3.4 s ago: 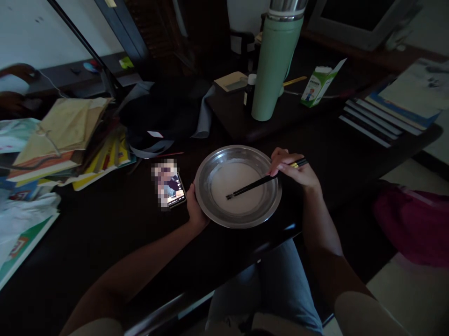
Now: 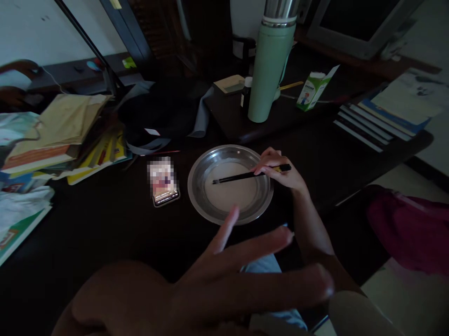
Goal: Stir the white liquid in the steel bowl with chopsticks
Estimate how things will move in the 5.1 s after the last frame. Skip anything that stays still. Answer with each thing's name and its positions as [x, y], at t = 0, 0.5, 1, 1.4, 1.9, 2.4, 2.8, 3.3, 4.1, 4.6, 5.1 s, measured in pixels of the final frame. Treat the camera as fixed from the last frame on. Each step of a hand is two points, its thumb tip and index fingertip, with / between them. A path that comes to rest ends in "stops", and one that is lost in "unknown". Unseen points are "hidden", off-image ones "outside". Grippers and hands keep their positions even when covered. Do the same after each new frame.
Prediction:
black chopsticks with gold bands: [252, 175] [257, 180] [261, 179] [265, 172] [266, 170] [269, 170] [261, 170] [256, 172] [269, 173] [261, 170] [256, 176]
right hand: [259, 169]/[254, 176] [263, 168]/[259, 178] [269, 164]/[264, 176] [275, 156]/[269, 171] [277, 154]/[268, 169] [279, 153]/[272, 170] [270, 158]/[265, 169] [265, 162]/[261, 172] [278, 155]/[272, 171] [270, 158]/[265, 169] [264, 166]/[260, 175]

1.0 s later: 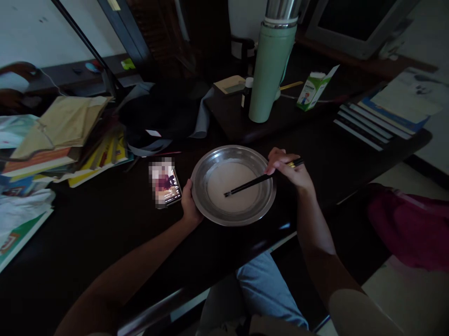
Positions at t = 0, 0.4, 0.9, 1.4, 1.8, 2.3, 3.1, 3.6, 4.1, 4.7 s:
black chopsticks with gold bands: [264, 178] [268, 172] [269, 169] [272, 169] [263, 169] [259, 172] [272, 172] [264, 170] [259, 176] [259, 175]
right hand: [272, 164]/[267, 176] [278, 156]/[271, 170] [279, 154]/[271, 168] [282, 153]/[274, 169] [273, 158]/[267, 169] [268, 162]/[264, 171] [281, 154]/[275, 171] [273, 157]/[268, 169] [267, 165]/[263, 174] [267, 164]/[263, 174]

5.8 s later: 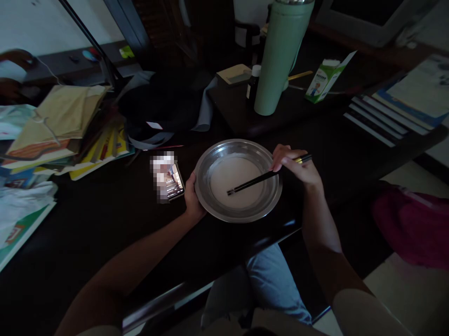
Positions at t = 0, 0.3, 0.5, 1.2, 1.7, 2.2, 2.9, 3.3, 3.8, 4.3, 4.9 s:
black chopsticks with gold bands: [269, 175] [271, 164] [279, 170] [272, 174] [277, 171] [281, 167] [270, 175] [273, 163] [266, 166] [265, 174] [268, 174]
right hand: [280, 159]/[273, 172] [284, 150]/[276, 163] [290, 150]/[282, 168] [282, 158]/[276, 172] [288, 152]/[279, 169] [292, 148]/[283, 166] [279, 159]/[273, 172] [287, 148]/[279, 163] [275, 158]/[269, 167] [275, 163]/[270, 173] [278, 161]/[273, 172]

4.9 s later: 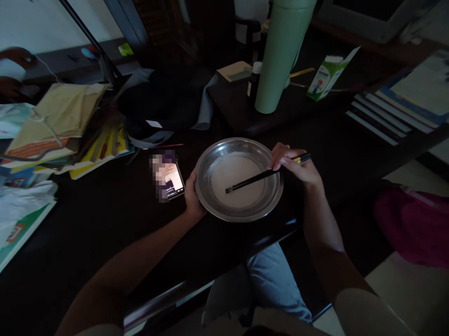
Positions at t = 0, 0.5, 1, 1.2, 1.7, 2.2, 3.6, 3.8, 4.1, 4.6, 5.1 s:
black chopsticks with gold bands: [268, 174] [278, 170] [274, 162] [280, 170] [281, 165] [277, 163] [277, 170] [266, 170] [280, 163] [272, 162] [267, 166]
right hand: [279, 160]/[273, 171] [288, 151]/[282, 168] [289, 147]/[280, 162] [291, 149]/[282, 167] [294, 146]/[283, 163] [290, 145]/[281, 161] [288, 151]/[280, 167] [276, 158]/[271, 168] [294, 146]/[285, 162] [284, 148]/[276, 162] [277, 155]/[272, 166]

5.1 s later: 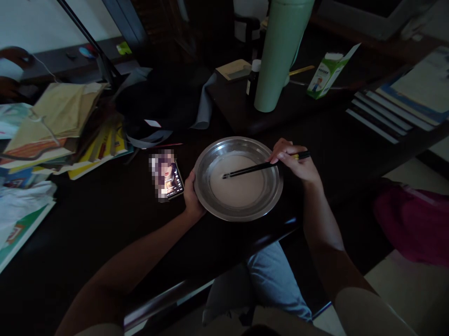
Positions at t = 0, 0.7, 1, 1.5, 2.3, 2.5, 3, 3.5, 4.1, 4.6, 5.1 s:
black chopsticks with gold bands: [266, 165] [268, 161] [277, 168] [281, 164] [272, 171] [265, 167] [272, 172] [281, 166] [280, 166] [274, 161] [265, 165]
right hand: [277, 154]/[271, 165] [278, 151]/[273, 162] [288, 148]/[280, 165] [293, 144]/[285, 162] [281, 153]/[276, 167] [273, 157]/[269, 166] [281, 154]/[276, 168] [294, 144]/[285, 162] [292, 145]/[284, 163] [286, 146]/[279, 160] [276, 154]/[271, 164]

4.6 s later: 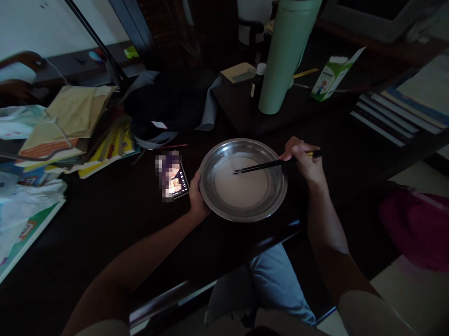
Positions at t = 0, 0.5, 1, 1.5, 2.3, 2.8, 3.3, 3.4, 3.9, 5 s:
black chopsticks with gold bands: [279, 162] [270, 166] [271, 172] [280, 171] [271, 172] [279, 173] [286, 167] [280, 171] [286, 166] [275, 162]
right hand: [291, 148]/[284, 162] [281, 155]/[276, 166] [280, 159]/[276, 171] [289, 152]/[284, 168] [281, 159]/[276, 170] [288, 153]/[282, 169] [300, 145]/[290, 164] [292, 152]/[284, 168] [300, 145]/[290, 163] [289, 147]/[282, 161]

